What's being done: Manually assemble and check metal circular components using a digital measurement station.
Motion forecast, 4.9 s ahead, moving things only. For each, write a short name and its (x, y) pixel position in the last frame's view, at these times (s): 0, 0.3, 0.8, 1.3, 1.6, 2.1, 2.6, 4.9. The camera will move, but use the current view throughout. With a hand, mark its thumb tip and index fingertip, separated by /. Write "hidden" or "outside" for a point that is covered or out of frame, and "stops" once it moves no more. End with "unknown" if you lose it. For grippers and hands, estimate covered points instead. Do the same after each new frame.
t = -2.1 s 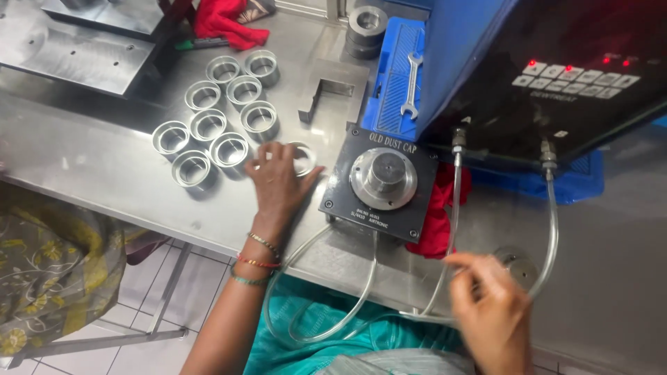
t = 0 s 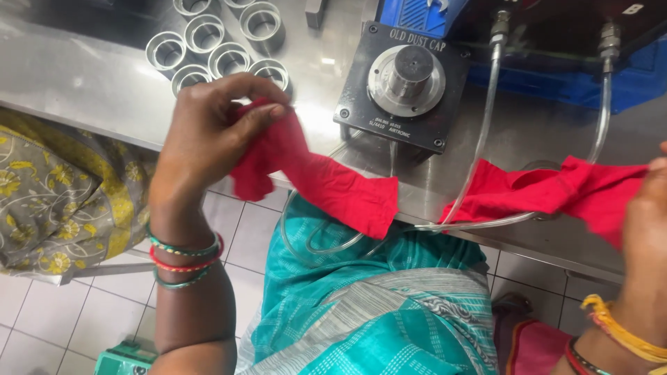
red cloth: (307, 172) (357, 209) (254, 191) (274, 181) (306, 186) (401, 277) (419, 286) (429, 271)
left hand: (281, 110)/(283, 98) (350, 164)/(366, 168) (180, 117)/(174, 120) (180, 114)/(172, 114) (138, 111)/(117, 108) (289, 282)/(306, 290) (357, 312)/(366, 285) (291, 289)/(293, 268)

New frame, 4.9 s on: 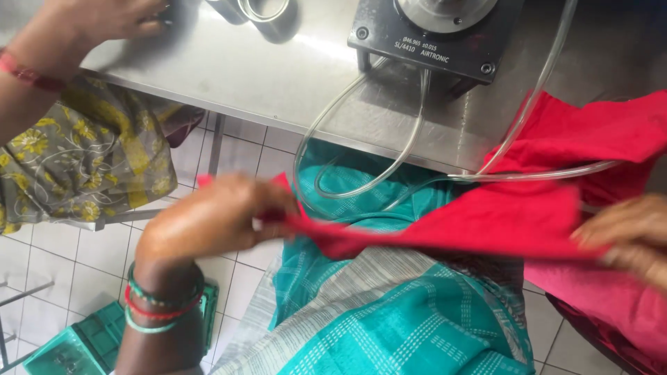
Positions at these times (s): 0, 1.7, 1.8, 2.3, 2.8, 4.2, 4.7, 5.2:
red cloth: (448, 227) (448, 80) (406, 65) outside outside (362, 71) (664, 31) outside
red cloth: (584, 141) (584, 141) (584, 141) (584, 141) (584, 141) (392, 86) (617, 69) outside
left hand: (296, 244)/(297, 222) outside/(435, 42) outside outside (454, 9)/outside outside (586, 303)/(599, 110) (239, 13)/(265, 0)
right hand: (611, 251)/(596, 242) (445, 191)/outside (511, 115)/outside unknown

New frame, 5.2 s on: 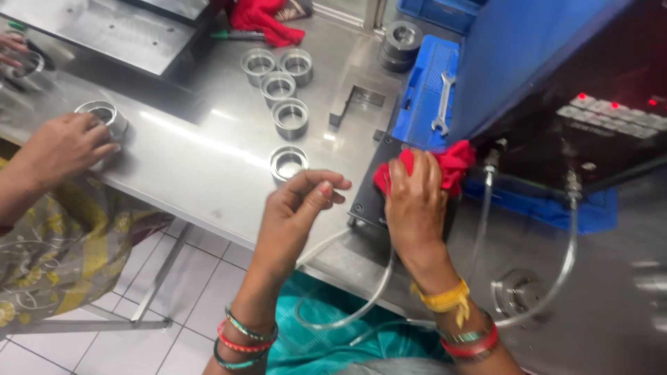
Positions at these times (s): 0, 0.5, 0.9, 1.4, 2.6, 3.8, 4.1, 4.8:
red cloth: (438, 167) (394, 194) (471, 201) (458, 210) (401, 235) (422, 64) (387, 99) (412, 113)
red cloth: (427, 170) (391, 197) (467, 203) (455, 212) (401, 252) (427, 66) (406, 90) (426, 90)
left hand: (329, 184)/(341, 177) (325, 184)/(337, 177) (324, 188)/(334, 183) (328, 192)/(338, 185) (419, 255)/(419, 200) (435, 73)/(434, 67) (419, 145)/(436, 110) (442, 113)/(430, 77)
right hand: (391, 171)/(400, 157) (350, 213)/(361, 180) (470, 213)/(473, 176) (425, 235)/(427, 204) (422, 266)/(408, 223) (460, 290)/(450, 289) (456, 293)/(444, 295) (432, 299)/(419, 300)

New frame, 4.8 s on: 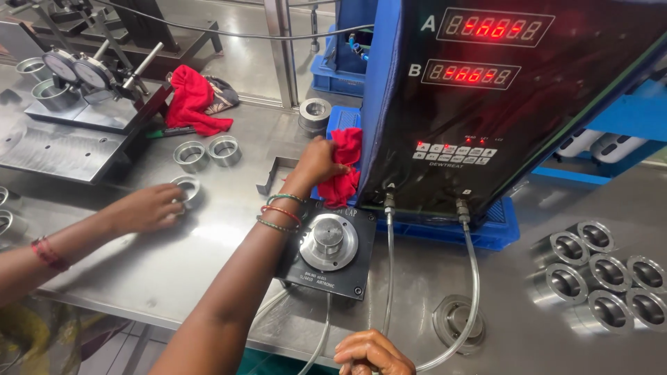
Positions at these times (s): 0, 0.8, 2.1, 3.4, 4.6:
left hand: (350, 172)/(335, 144) (347, 153)/(342, 149) (343, 185)/(346, 141) unknown
right hand: (356, 356)/(342, 360) (343, 352)/(339, 354) outside (631, 316)/(629, 307) outside

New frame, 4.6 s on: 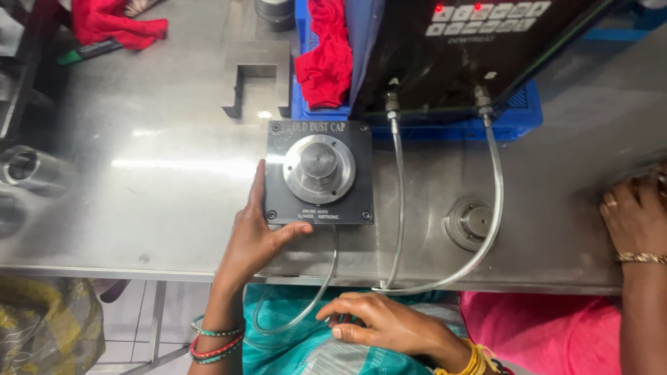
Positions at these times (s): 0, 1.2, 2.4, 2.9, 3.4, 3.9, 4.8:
machined metal ring: hidden (627, 211) (551, 180) (497, 222) (479, 233) (473, 233) (253, 187)
left hand: (313, 228)/(257, 160) (301, 213)/(256, 167) (305, 205)/(257, 163) (312, 218)/(256, 169) (316, 231)/(264, 180) (314, 232)/(261, 181) (303, 233)/(258, 173)
right hand: (333, 337)/(320, 319) (330, 339)/(319, 317) (514, 185)/(557, 154) (476, 238)/(491, 191) (477, 252)/(485, 201) (463, 229)/(498, 200) (274, 190)/(292, 141)

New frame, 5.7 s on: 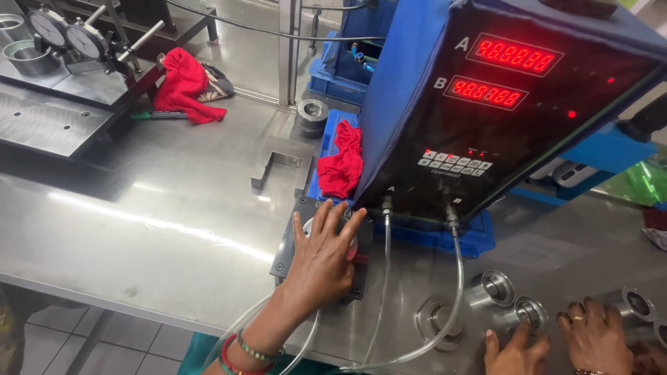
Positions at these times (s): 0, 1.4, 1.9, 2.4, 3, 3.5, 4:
machined metal ring: (327, 235) (335, 223) (327, 215) (250, 195) (275, 169) (272, 180) (187, 216)
machined metal ring: (523, 317) (438, 308) (483, 256) (325, 225) stops
left hand: (351, 258)/(358, 208) (338, 245)/(319, 203) (346, 248)/(338, 184) (273, 213)/(256, 173) (275, 184)/(282, 185) (280, 200)/(270, 196) (231, 230)/(235, 202)
right hand: (572, 330)/(572, 313) (425, 318)/(455, 283) (450, 265)/(486, 232) (301, 240)/(322, 199) (377, 284)/(384, 263) (494, 287)/(510, 275) (465, 292)/(489, 275)

